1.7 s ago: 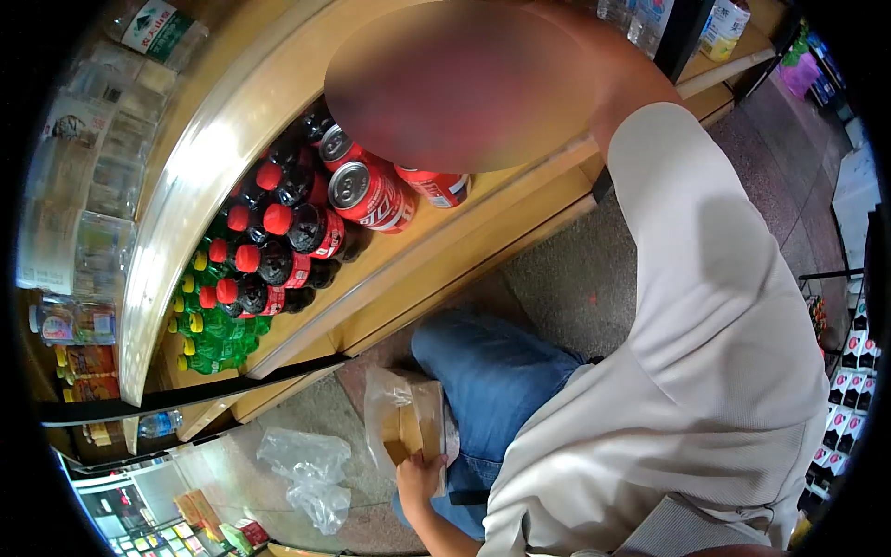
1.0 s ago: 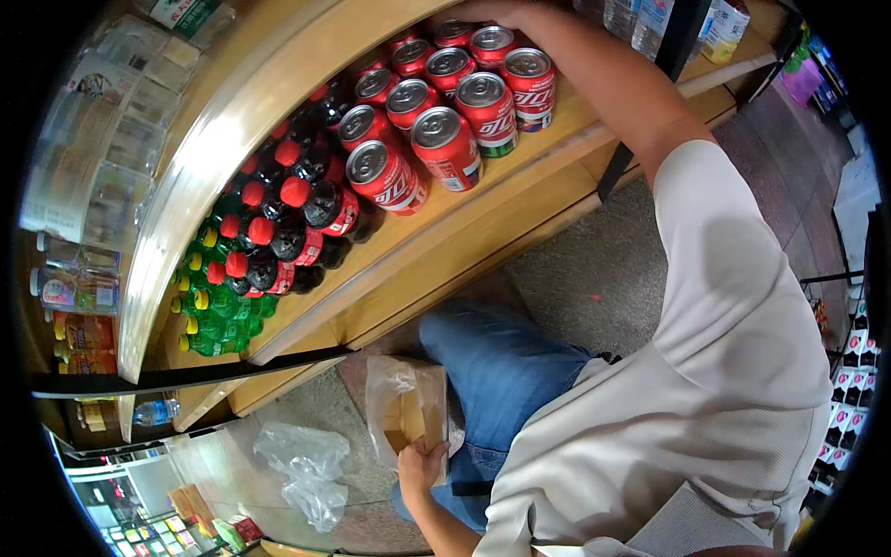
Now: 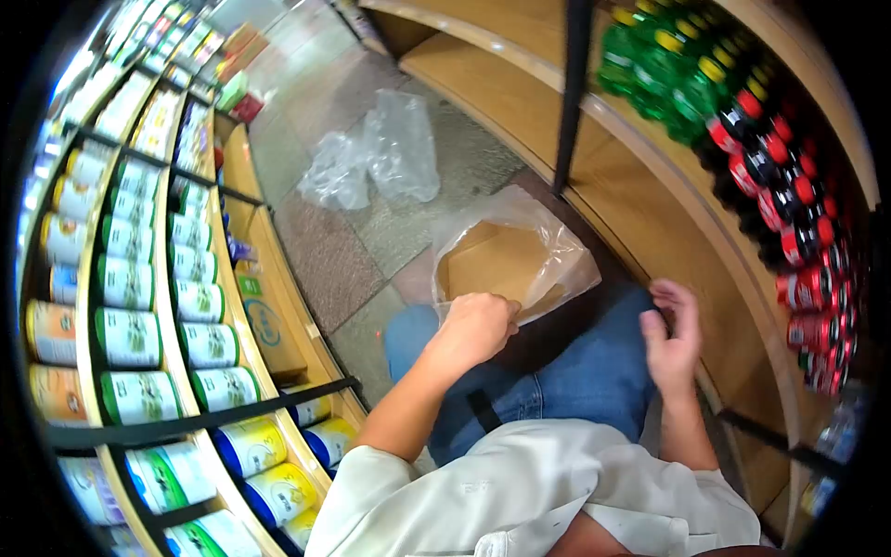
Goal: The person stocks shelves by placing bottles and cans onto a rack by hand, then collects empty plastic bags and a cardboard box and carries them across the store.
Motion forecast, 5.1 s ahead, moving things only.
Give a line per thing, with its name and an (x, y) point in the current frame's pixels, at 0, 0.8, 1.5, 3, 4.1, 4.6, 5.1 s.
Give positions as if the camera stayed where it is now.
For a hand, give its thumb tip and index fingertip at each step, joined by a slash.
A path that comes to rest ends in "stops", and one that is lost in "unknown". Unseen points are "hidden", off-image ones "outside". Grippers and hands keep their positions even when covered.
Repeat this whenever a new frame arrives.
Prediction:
plastic-wrapped cardboard tray: (508, 262) (261, 241) (304, 238) (187, 31) hidden hidden outside
bunch of clear plastic bags: (373, 156) (373, 156) (365, 160) (176, 21) outside outside outside
left hand: (513, 327)/(503, 319) (290, 277)/(308, 279) (291, 241)/(283, 239) (189, 26)/(190, 34) (187, 36)/(188, 33) outside (201, 2)/outside
right hand: (646, 316)/(662, 284) (247, 180)/(255, 159) (375, 135)/(377, 114) outside outside outside outside

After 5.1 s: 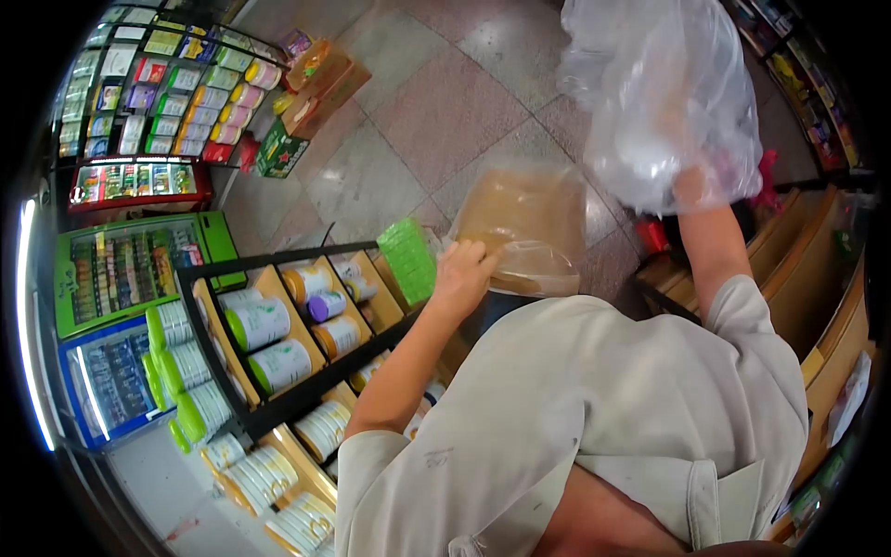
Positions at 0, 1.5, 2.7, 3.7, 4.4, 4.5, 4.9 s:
plastic-wrapped cardboard tray: (521, 230) (258, 103) (198, 228) (186, 264) (195, 318) (199, 323) (211, 356)
bunch of clear plastic bags: (661, 97) (298, 44) (196, 193) (166, 208) (180, 306) (182, 317) (187, 349)
left hand: (487, 268)/(498, 256) (272, 75)/(281, 74) (203, 196)/(203, 203) (189, 268)/(189, 264) (189, 295)/(191, 298) (192, 305)/(195, 306) (207, 346)/(213, 359)
right hand: (622, 122)/(621, 109) (302, 35)/(303, 42) (191, 165)/(192, 168) (165, 206)/(167, 207) (178, 309)/(183, 312) (180, 318)/(186, 321) (191, 350)/(197, 352)

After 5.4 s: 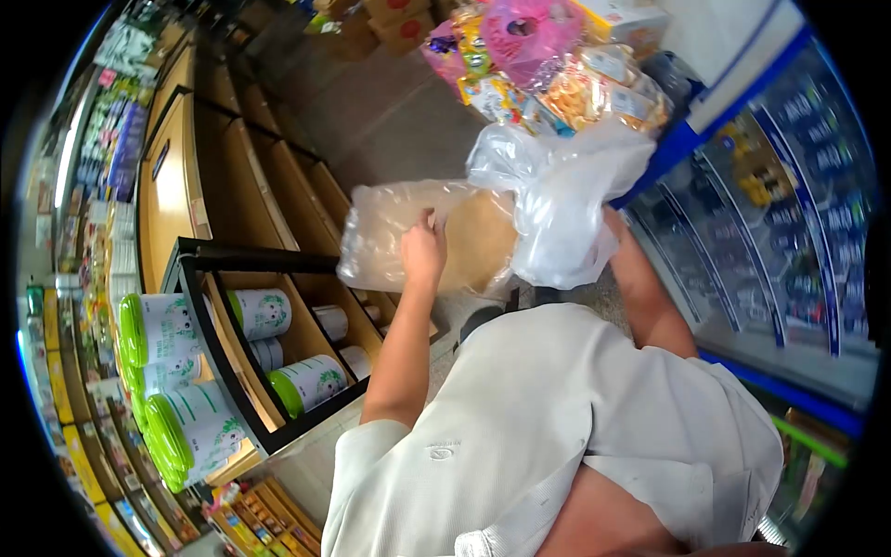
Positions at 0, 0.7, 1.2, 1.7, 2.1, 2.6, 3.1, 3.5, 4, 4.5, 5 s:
plastic-wrapped cardboard tray: (429, 237) (334, 131) (314, 88) (291, 46) (291, 60) (288, 32) outside outside outside outside outside
bunch of clear plastic bags: (560, 195) (442, 142) (428, 80) (370, 36) (318, 36) (330, 27) outside outside outside outside outside
left hand: (438, 212)/(432, 215) (388, 96)/(396, 108) (354, 66)/(353, 62) (324, 31)/(321, 35) (295, 28)/(293, 29) (314, 4)/(310, 10) outside outside outside outside outside
right hand: (565, 200)/(553, 196) (401, 118)/(403, 119) (386, 48)/(381, 52) (351, 13)/(347, 15) (315, 27)/(316, 30) (314, 16)/(314, 21) outside outside outside outside outside

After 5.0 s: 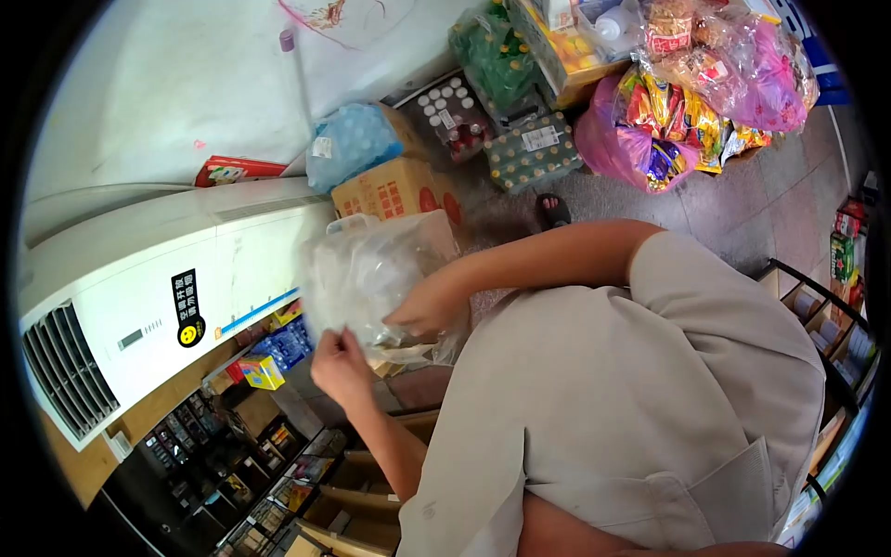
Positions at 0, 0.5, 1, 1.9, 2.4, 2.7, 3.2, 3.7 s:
plastic-wrapped cardboard tray: (383, 285) (280, 331) (289, 231) (323, 150) stops
bunch of clear plastic bags: (369, 281) (285, 333) (264, 234) (301, 164) (301, 164) (301, 164) (301, 164) hidden
left hand: (346, 330)/(344, 347) (246, 382)/(249, 387) (231, 264)/(230, 266) (469, 143)/(463, 143) (475, 159)/(469, 161) (420, 229)/(420, 226) (410, 255)/(411, 253) (440, 230)/(439, 227)
right hand: (416, 336)/(406, 329) (537, 180)/(531, 180) (598, 202)/(600, 197) (540, 224)/(546, 224) (580, 299)/(576, 308) (586, 266)/(573, 270) (601, 283)/(584, 273) (604, 307)/(571, 294)

